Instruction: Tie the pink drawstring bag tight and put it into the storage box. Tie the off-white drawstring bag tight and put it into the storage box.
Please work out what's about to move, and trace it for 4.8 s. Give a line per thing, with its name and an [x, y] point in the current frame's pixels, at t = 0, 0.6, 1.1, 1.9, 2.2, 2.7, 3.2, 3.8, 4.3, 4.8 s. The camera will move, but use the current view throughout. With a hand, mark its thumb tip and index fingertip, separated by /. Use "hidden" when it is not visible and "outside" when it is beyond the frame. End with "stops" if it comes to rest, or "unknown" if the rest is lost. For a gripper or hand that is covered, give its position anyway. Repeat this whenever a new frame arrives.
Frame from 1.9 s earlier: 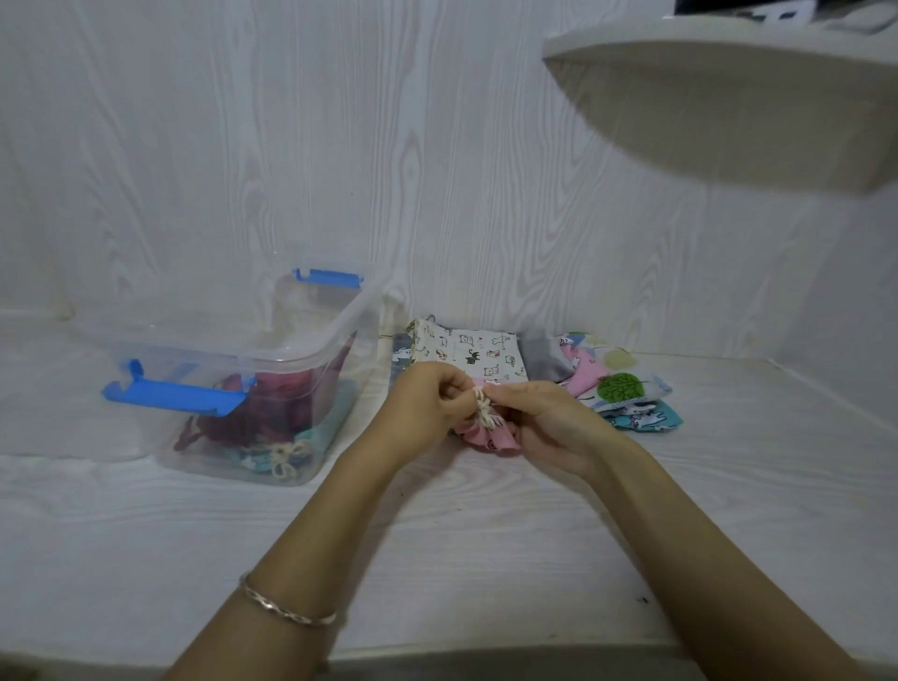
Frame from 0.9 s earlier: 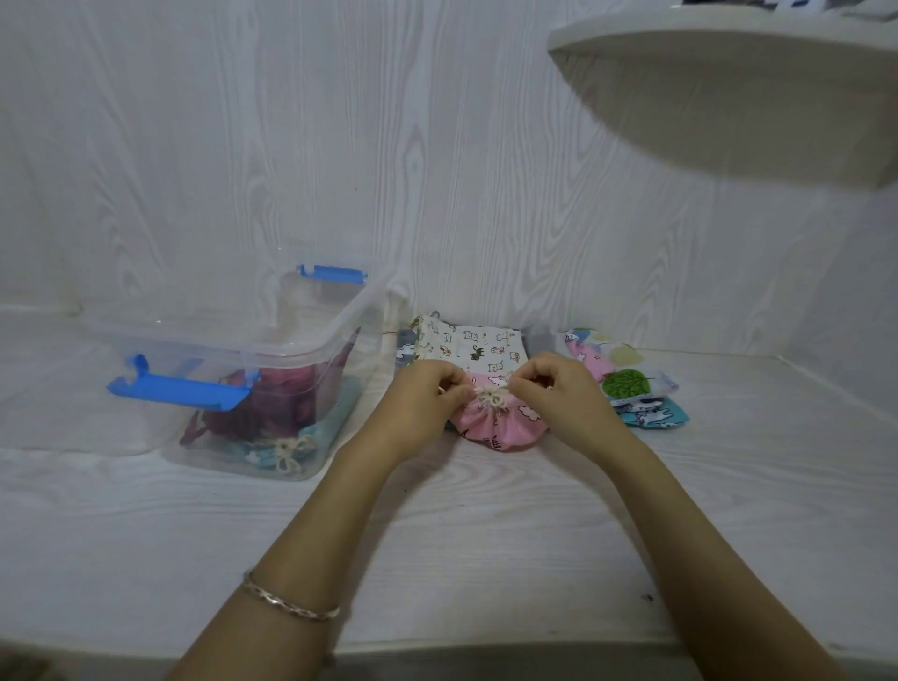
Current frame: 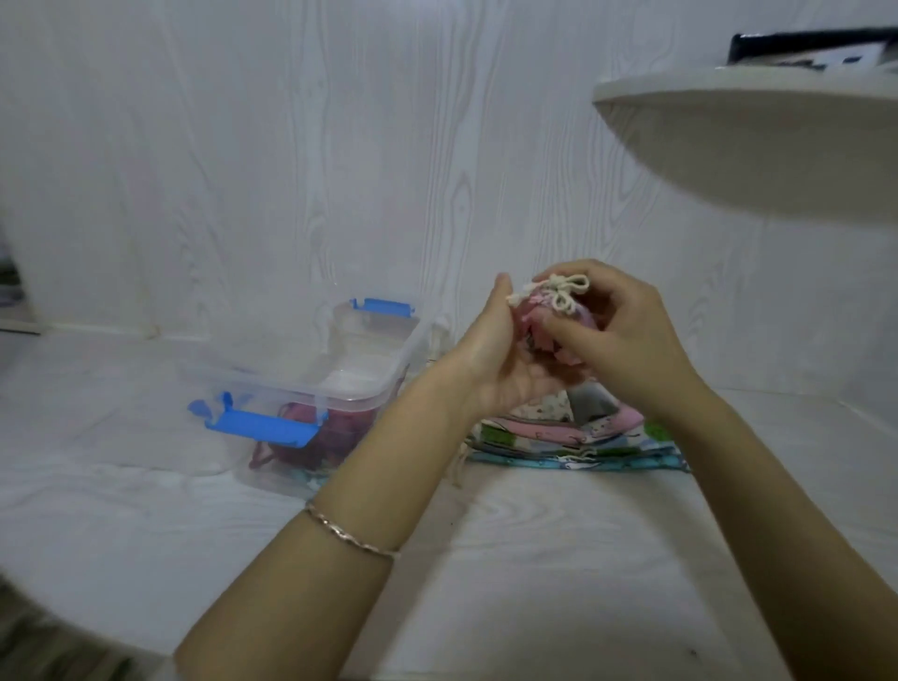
pink drawstring bag: [550, 320] [370, 309] [384, 407] [391, 403] [346, 409] stops
off-white printed drawstring bag: [544, 409] [544, 409] [544, 409] [544, 409] [544, 409] [539, 363] [540, 365] [565, 417] [573, 443] [543, 475]
left hand: [505, 277]/[580, 324] [315, 239]/[366, 289] [331, 393]/[336, 389] [350, 424]/[322, 423] [482, 341]/[485, 340] [491, 369]/[495, 368] [492, 371]/[524, 427] [453, 358]/[491, 372] [484, 355]/[518, 397] [540, 362]/[570, 399]
right hand: [534, 319]/[532, 290] [354, 263]/[350, 246] [335, 352]/[343, 362] [365, 379]/[358, 376] [508, 295]/[481, 293] [544, 403]/[522, 372] [541, 360]/[528, 358] [586, 387]/[568, 406] [625, 368]/[624, 389] [509, 450]/[511, 457]

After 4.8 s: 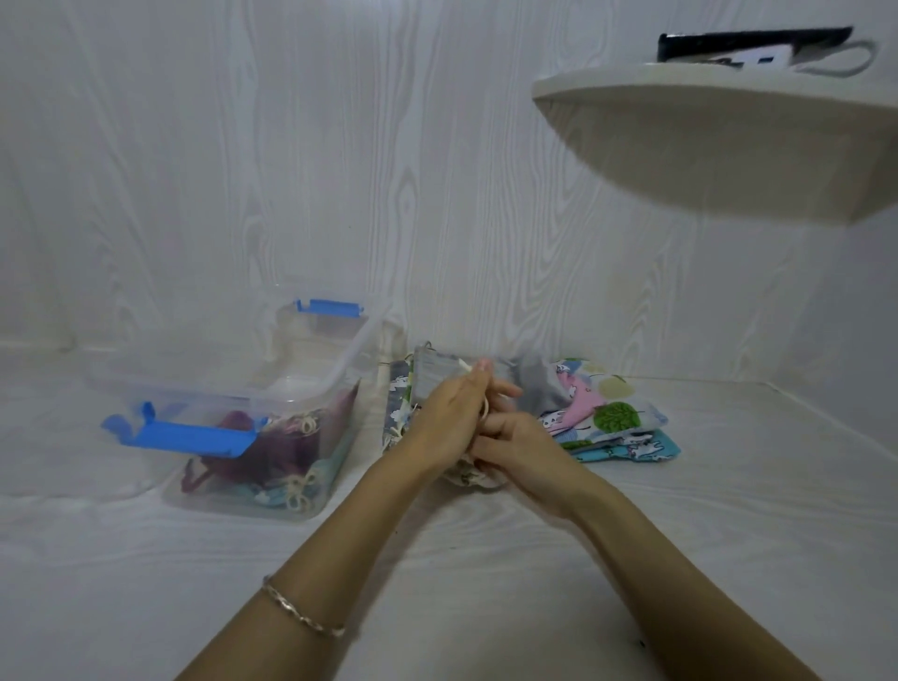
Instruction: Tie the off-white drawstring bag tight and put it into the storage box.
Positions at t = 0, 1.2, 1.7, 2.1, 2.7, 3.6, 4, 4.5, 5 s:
off-white printed drawstring bag: [473, 470] [489, 455] [485, 450] [490, 448] [491, 449] [487, 445] [485, 449] stops
left hand: [485, 357]/[518, 393] [491, 425]/[497, 434] [479, 408]/[483, 431] [477, 399]/[474, 427] [481, 400]/[476, 431] [452, 377]/[456, 394] [462, 386]/[474, 397] [490, 407]/[506, 401] [481, 399]/[495, 381]
right hand: [457, 449]/[457, 457] [490, 405]/[479, 411] [498, 428]/[480, 414] [489, 413]/[487, 412] [489, 404]/[475, 394] [555, 402]/[560, 415] [521, 405]/[512, 386] [499, 408]/[504, 403] [484, 416]/[477, 418]

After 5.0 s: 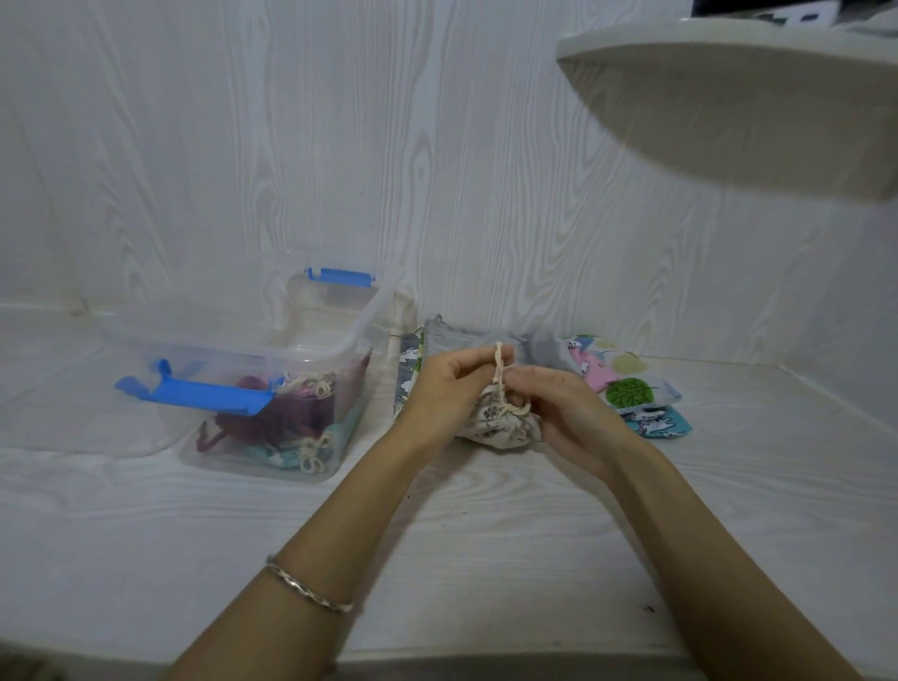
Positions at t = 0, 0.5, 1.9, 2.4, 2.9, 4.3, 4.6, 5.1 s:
left hand: [495, 369]/[509, 352] [512, 391]/[501, 355] [501, 381]/[503, 384] [495, 374]/[498, 382] [472, 365]/[482, 375] [503, 390]/[505, 366] [496, 396]/[487, 371] [495, 397]/[497, 374]
right hand: [498, 385]/[491, 388] [516, 370]/[515, 378] [508, 383]/[487, 388] [501, 377]/[498, 371] [522, 373]/[520, 379] [509, 401]/[530, 386] [502, 400]/[505, 390] [502, 397]/[515, 391]

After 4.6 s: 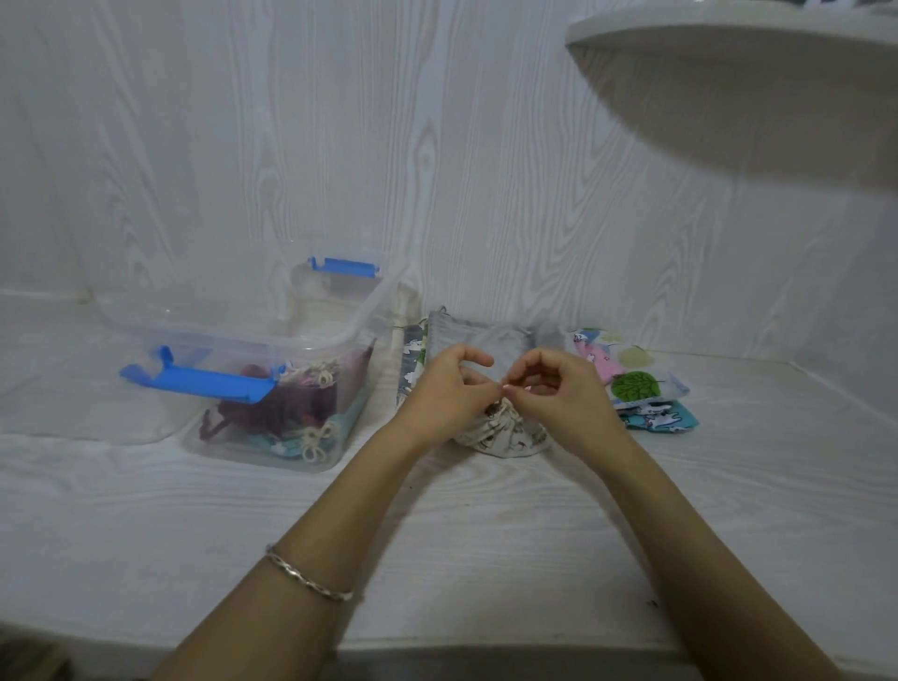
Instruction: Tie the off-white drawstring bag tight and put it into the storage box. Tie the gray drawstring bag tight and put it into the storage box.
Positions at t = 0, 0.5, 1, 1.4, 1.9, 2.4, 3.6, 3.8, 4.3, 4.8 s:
off-white printed drawstring bag: [507, 430] [504, 430] [503, 423] [500, 421] [493, 415] [523, 351] [328, 351] [347, 351] [307, 352] [307, 352]
left hand: [501, 388]/[492, 363] [499, 389]/[501, 365] [500, 381]/[496, 394] [499, 372]/[503, 387] [486, 370]/[489, 377] [492, 294]/[547, 361] [257, 380]/[265, 388] [235, 409]/[242, 411] [451, 317]/[456, 316] [432, 393]/[436, 380]
right hand: [506, 392]/[510, 382] [506, 389]/[519, 383] [499, 387]/[508, 381] [501, 377]/[499, 371] [497, 407]/[490, 374] [506, 335]/[509, 309] [314, 359]/[328, 367] [312, 390]/[328, 370] [495, 331]/[475, 339] [443, 367]/[461, 383]

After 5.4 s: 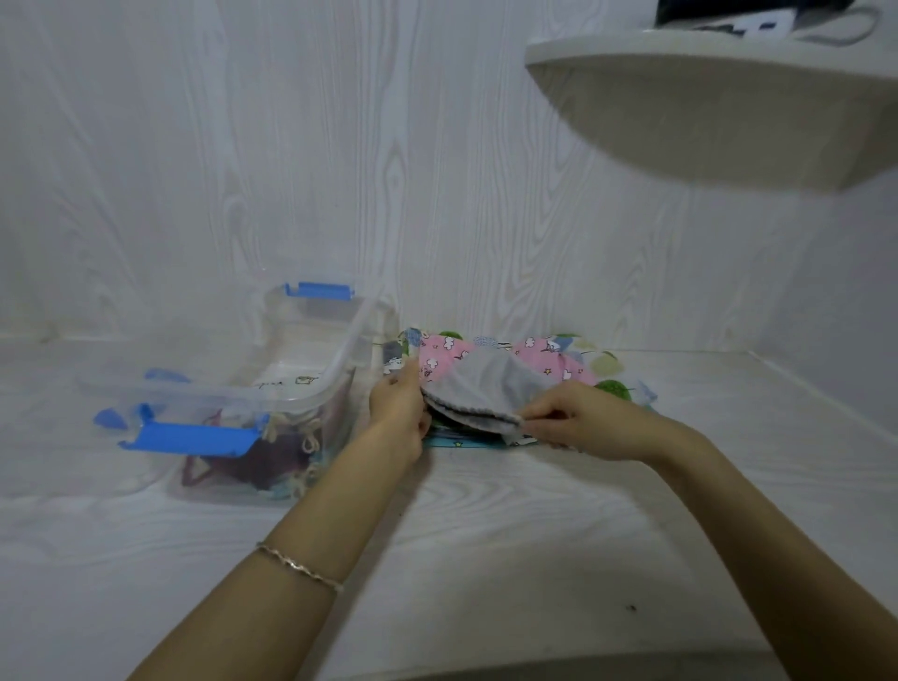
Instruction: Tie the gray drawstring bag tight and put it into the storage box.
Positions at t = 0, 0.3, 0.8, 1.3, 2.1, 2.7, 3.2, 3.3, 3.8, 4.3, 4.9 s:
gray drawstring bag: [484, 390] [486, 392] [516, 400] [510, 392] [480, 427] [502, 445] [498, 433] [497, 421] [511, 441] [512, 409] [505, 412]
left hand: [416, 362]/[426, 377] [429, 368]/[436, 372] [428, 308]/[442, 311] [371, 256]/[382, 249] [490, 277]/[514, 272] [508, 351]/[498, 408] [487, 379]/[478, 415] [478, 382]/[473, 408] [513, 368]/[515, 409] [467, 340]/[482, 369] [441, 346]/[456, 355]
right hand: [521, 426]/[558, 441] [535, 406]/[576, 430] [584, 403]/[598, 419] [596, 407]/[610, 419] [495, 360]/[466, 377] [498, 373]/[498, 405] [499, 399]/[517, 415] [506, 421]/[527, 408] [508, 411]/[497, 400] [572, 359]/[561, 359] [589, 352]/[604, 371]

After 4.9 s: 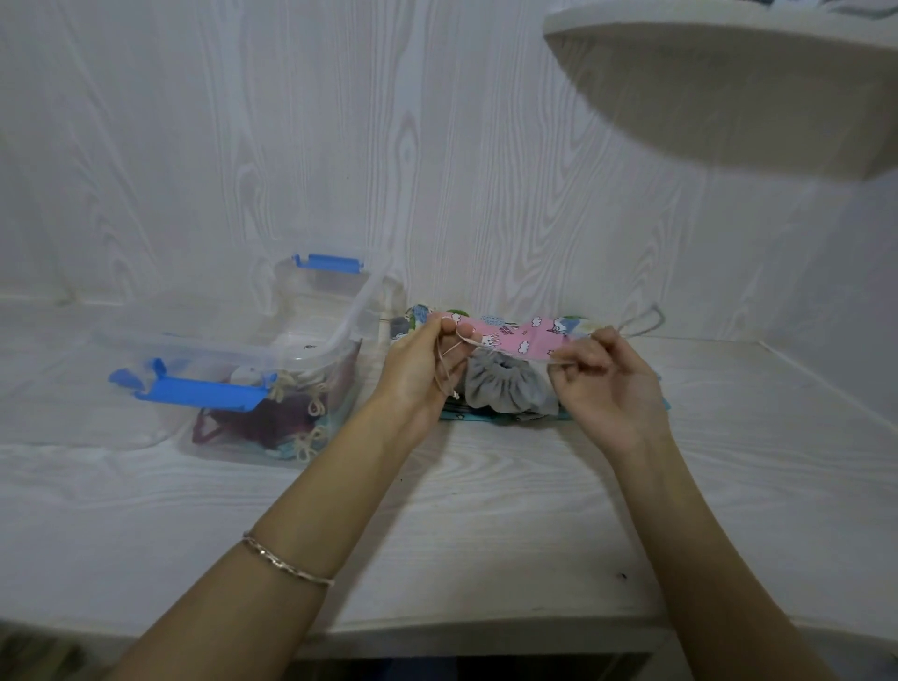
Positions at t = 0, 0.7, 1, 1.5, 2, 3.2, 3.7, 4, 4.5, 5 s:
gray drawstring bag: [508, 383] [497, 424] [499, 425] [505, 410] [510, 409] [503, 424] [504, 412] [501, 412] [499, 401] [500, 413]
left hand: [447, 318]/[461, 326] [493, 315]/[492, 353] [506, 323]/[495, 343] [489, 365]/[489, 378] [487, 342]/[489, 351] [497, 383]/[488, 397] [500, 373]/[498, 391] [499, 373]/[497, 391] [478, 368]/[474, 382] [482, 387]/[481, 395]
right hand: [594, 329]/[608, 347] [495, 407]/[471, 410] [499, 379]/[481, 408] [521, 366]/[499, 367] [528, 367]/[525, 378] [511, 389]/[500, 392] [507, 390]/[524, 371] [509, 382]/[506, 376] [534, 379]/[529, 382] [499, 386]/[520, 432]

